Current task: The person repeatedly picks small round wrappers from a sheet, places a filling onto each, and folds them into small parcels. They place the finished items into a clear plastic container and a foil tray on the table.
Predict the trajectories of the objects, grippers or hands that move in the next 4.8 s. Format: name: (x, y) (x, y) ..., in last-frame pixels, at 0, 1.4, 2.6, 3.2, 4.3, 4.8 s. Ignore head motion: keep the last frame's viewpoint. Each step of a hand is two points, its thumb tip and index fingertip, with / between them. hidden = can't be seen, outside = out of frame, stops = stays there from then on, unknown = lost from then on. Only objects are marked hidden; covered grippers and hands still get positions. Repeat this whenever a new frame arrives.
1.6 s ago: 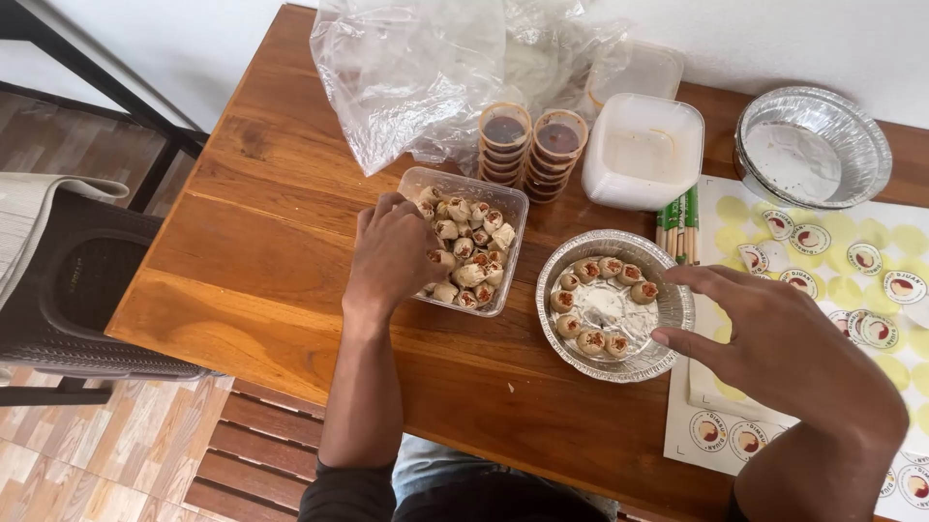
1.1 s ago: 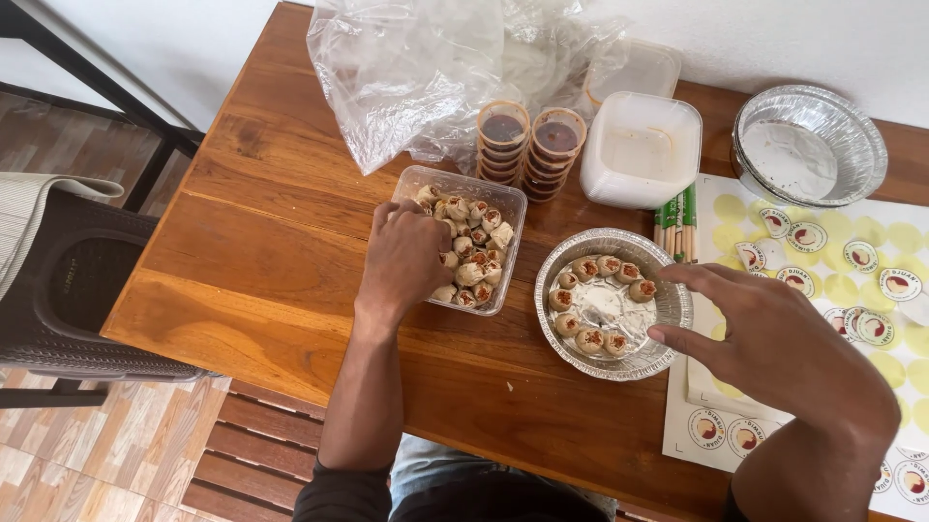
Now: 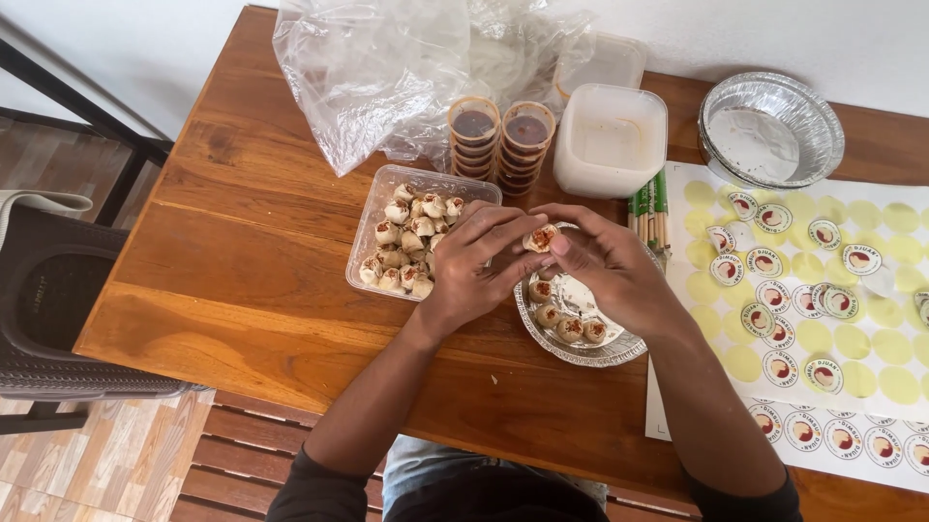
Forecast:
small dumpling with red-orange topping: (540, 238) (550, 262) (480, 306) (477, 308) hidden hidden
left hand: (549, 253)/(542, 219) (546, 286)/(544, 262) (548, 313)/(536, 297) (546, 324)/(530, 306) (550, 332)/(528, 310) (546, 297)/(558, 286)
right hand: (550, 244)/(528, 208) (549, 272)/(545, 240) (468, 319)/(459, 290) (481, 327)/(461, 290) (473, 327)/(453, 301) (480, 321)/(460, 303)

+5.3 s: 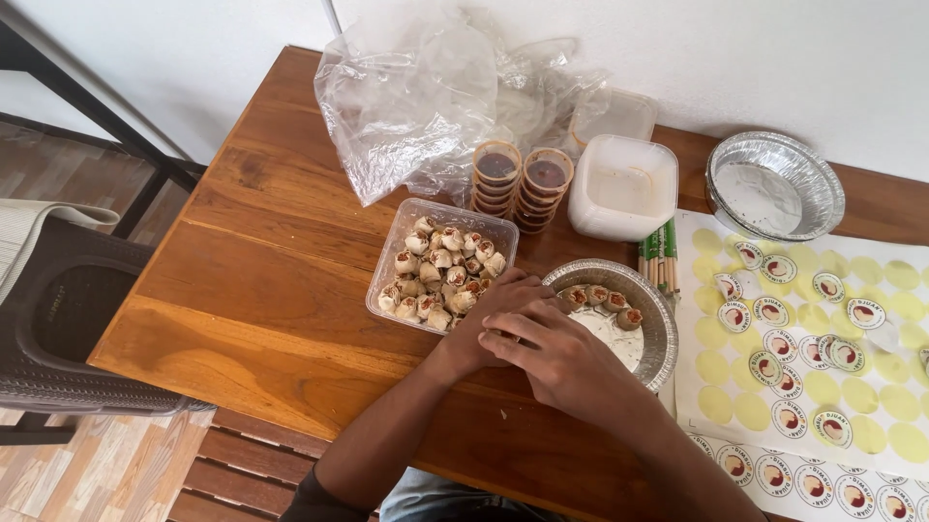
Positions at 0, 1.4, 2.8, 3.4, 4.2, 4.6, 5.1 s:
right hand: (518, 345)/(483, 336) (507, 353)/(476, 332) (500, 343)/(484, 323) (502, 348)/(485, 323) (491, 350)/(482, 326) (517, 347)/(485, 327) (509, 349)/(474, 328)

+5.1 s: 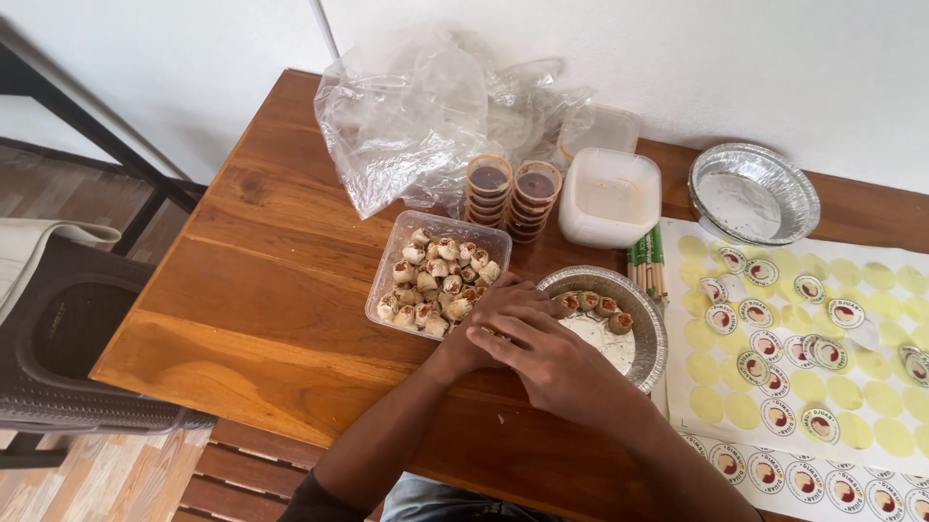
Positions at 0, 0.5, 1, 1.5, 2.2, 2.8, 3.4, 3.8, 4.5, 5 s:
right hand: (503, 353)/(468, 333) (532, 363)/(465, 347) (486, 370)/(473, 335) (519, 354)/(472, 346) (503, 354)/(474, 343) (479, 353)/(466, 323) (483, 358)/(477, 314) (475, 364)/(477, 299) (484, 360)/(478, 290) (480, 348)/(482, 292)

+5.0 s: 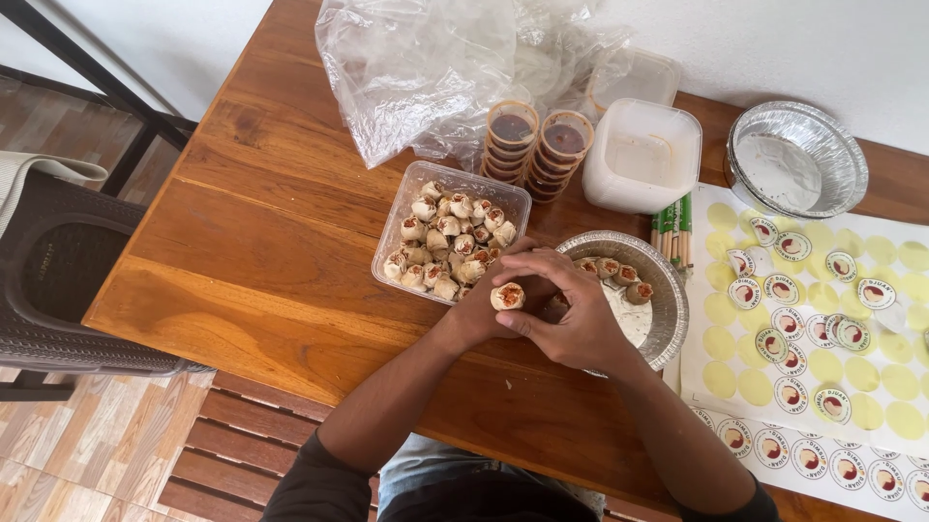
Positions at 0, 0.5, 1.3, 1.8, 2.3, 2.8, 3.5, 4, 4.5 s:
right hand: (496, 319)/(501, 259) (502, 328)/(505, 259) (508, 325)/(499, 256) (510, 329)/(501, 266) (516, 332)/(506, 273) (505, 331)/(502, 271) (504, 337)/(503, 261) (504, 341)/(500, 258) (505, 327)/(504, 282)

